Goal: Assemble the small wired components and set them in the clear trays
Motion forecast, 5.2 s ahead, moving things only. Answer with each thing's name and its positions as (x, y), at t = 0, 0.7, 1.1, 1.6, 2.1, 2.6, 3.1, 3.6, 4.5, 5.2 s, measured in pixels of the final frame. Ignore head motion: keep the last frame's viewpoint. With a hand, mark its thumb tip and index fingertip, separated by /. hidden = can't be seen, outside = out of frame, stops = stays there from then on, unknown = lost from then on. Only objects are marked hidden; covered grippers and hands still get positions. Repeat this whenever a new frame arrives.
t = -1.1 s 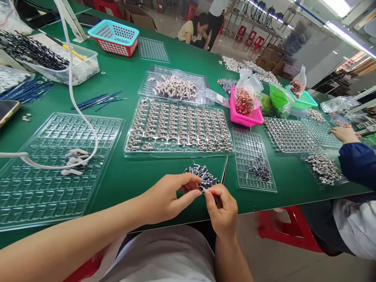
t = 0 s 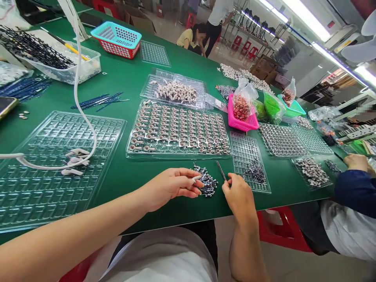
metal tweezers: (223, 174) (227, 203) (225, 200) (224, 184) (234, 180) (224, 181) (225, 176) stops
white earbud shell: (196, 179) (195, 179) (196, 181) (198, 183) (198, 179) (198, 181) (201, 189) (202, 186) (198, 188) (201, 187)
left hand: (197, 183)/(201, 177) (200, 182)/(202, 182) (201, 184)/(202, 184) (203, 187)/(202, 187) (202, 183)/(200, 182) (203, 183)/(203, 184) (204, 188)/(204, 193) (199, 187)/(196, 192) (194, 186)/(190, 192) (204, 184)/(195, 193)
right hand: (229, 181)/(228, 176) (214, 199)/(216, 195) (211, 197)/(212, 192) (213, 189)/(210, 186) (229, 185)/(228, 174) (225, 184)/(225, 173) (206, 194)/(203, 190) stops

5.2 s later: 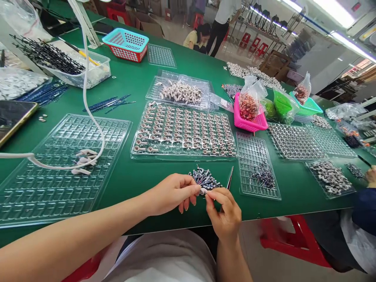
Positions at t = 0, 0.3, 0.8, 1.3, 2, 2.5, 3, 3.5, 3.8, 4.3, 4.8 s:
white earbud shell: (203, 190) (204, 191) (207, 191) (204, 194) (84, 156) hidden hidden hidden hidden hidden hidden
white earbud shell: (153, 150) (153, 150) (153, 150) (153, 150) (153, 150) (153, 150) (154, 150) (192, 189) (201, 181) (197, 180) (190, 179)
left hand: (206, 188)/(197, 196) (206, 190)/(196, 194) (202, 188)/(196, 191) (211, 197)/(208, 194) (85, 156)/(83, 150) (153, 147)/(154, 150) (156, 147)/(151, 146) (194, 185)/(191, 187) (206, 183)/(206, 180) (199, 180)/(200, 181) (190, 182)/(194, 187)
right hand: (209, 197)/(207, 195) (209, 198)/(208, 196) (212, 198)/(212, 197) (208, 200)/(213, 190) (209, 201)/(208, 195) (208, 200)/(206, 195) (217, 199)/(215, 194) (222, 201)/(217, 199) (217, 196)/(212, 197) (218, 197)/(214, 200) (216, 200)/(210, 203)

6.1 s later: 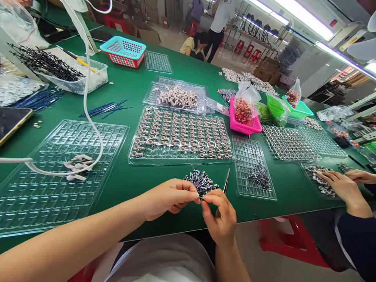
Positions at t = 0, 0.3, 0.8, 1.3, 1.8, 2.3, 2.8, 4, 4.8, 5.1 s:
white earbud shell: (196, 197) (196, 196) (194, 192) (192, 186) (195, 189) (195, 189) (194, 190) (196, 193) (200, 196) (200, 198)
small wired component: (201, 199) (202, 199) (207, 198) (213, 196) (211, 194) (208, 195) (205, 196) (202, 196) hidden hidden
left hand: (203, 196)/(195, 203) (203, 198)/(193, 199) (199, 194)/(193, 197) (195, 188)/(197, 194) (197, 191)/(200, 193) (199, 192)/(202, 191) (195, 191)/(200, 192) (195, 195)/(199, 192) (198, 200)/(202, 196) (200, 202)/(202, 198)
right hand: (205, 204)/(204, 201) (206, 204)/(205, 202) (211, 202)/(211, 201) (216, 200)/(216, 199) (214, 200)/(213, 198) (211, 201)/(211, 199) (209, 202)/(209, 200) (205, 200)/(204, 199) (205, 202)/(204, 198) (206, 203)/(204, 201)

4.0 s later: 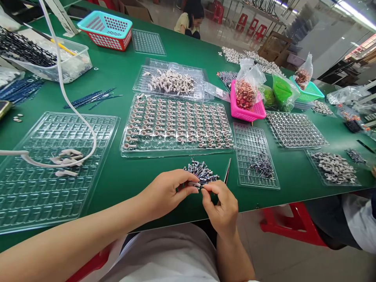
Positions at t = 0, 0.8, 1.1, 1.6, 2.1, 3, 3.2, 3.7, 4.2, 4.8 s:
white earbud shell: (195, 185) (199, 188) (199, 190) (199, 192) (199, 192) (200, 188) (187, 183) (61, 152) hidden hidden
white earbud shell: (131, 141) (131, 141) (131, 141) (131, 141) (131, 141) (131, 141) (131, 141) (131, 141) (131, 139) (178, 174)
left hand: (194, 187)/(198, 184) (197, 192)/(201, 188) (198, 194)/(201, 190) (199, 195)/(202, 192) (197, 197)/(201, 193) (193, 189)/(193, 193) (173, 181)/(174, 186) (77, 150)/(78, 143) (134, 138)/(127, 141) (179, 171)/(174, 176)

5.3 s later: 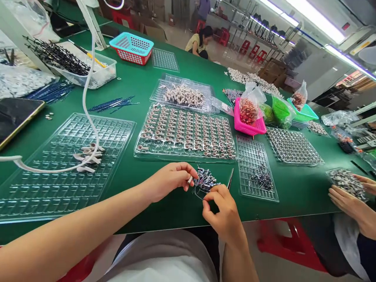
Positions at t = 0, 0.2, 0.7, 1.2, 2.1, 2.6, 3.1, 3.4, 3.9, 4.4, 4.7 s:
white earbud shell: (190, 179) (190, 177) (195, 188) (199, 187) (194, 177) (196, 177) (199, 183) (199, 182) (199, 184) (200, 183) (202, 186)
small wired component: (201, 198) (200, 199) (201, 195) (204, 193) (215, 194) (213, 194) (212, 192) (212, 192) (212, 192) (209, 191) (207, 191)
left hand: (192, 179)/(196, 179) (193, 178)/(196, 182) (203, 192)/(193, 198) (204, 189)/(197, 196) (195, 179)/(192, 186) (198, 177)/(202, 177) (202, 183)/(202, 183) (201, 183)/(202, 182) (202, 185)/(203, 184) (203, 185)/(203, 184) (203, 188)/(203, 186)
right hand: (208, 200)/(205, 203) (207, 201)/(203, 204) (206, 199)/(204, 198) (207, 198)/(205, 197) (217, 197)/(215, 198) (216, 198)/(215, 197) (215, 197)/(213, 195) (215, 197)/(213, 197) (216, 195)/(213, 197) (212, 197)/(211, 196) (210, 197)/(210, 194)

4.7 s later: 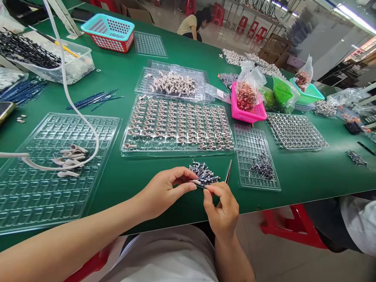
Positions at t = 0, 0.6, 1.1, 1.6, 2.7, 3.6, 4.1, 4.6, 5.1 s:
metal tweezers: (228, 172) (228, 172) (228, 172) (228, 172) (228, 172) (228, 172) (226, 177) (231, 175) (224, 208)
white earbud shell: (196, 183) (197, 183) (198, 187) (199, 189) (204, 188) (203, 194) (195, 182) (190, 179) (193, 183)
left hand: (197, 184)/(198, 182) (196, 185)/(198, 183) (198, 189)/(199, 187) (197, 191)/(200, 188) (199, 197)/(199, 189) (199, 193)/(202, 192) (198, 183)/(195, 185) (195, 178)/(197, 178) (198, 180)/(197, 185)
right hand: (207, 192)/(205, 190) (206, 192)/(204, 192) (205, 193)/(202, 189) (205, 195)/(204, 191) (211, 192)/(211, 196) (208, 194)/(207, 201) (224, 181)/(226, 176) (232, 188)/(231, 179) (211, 202)/(211, 197)

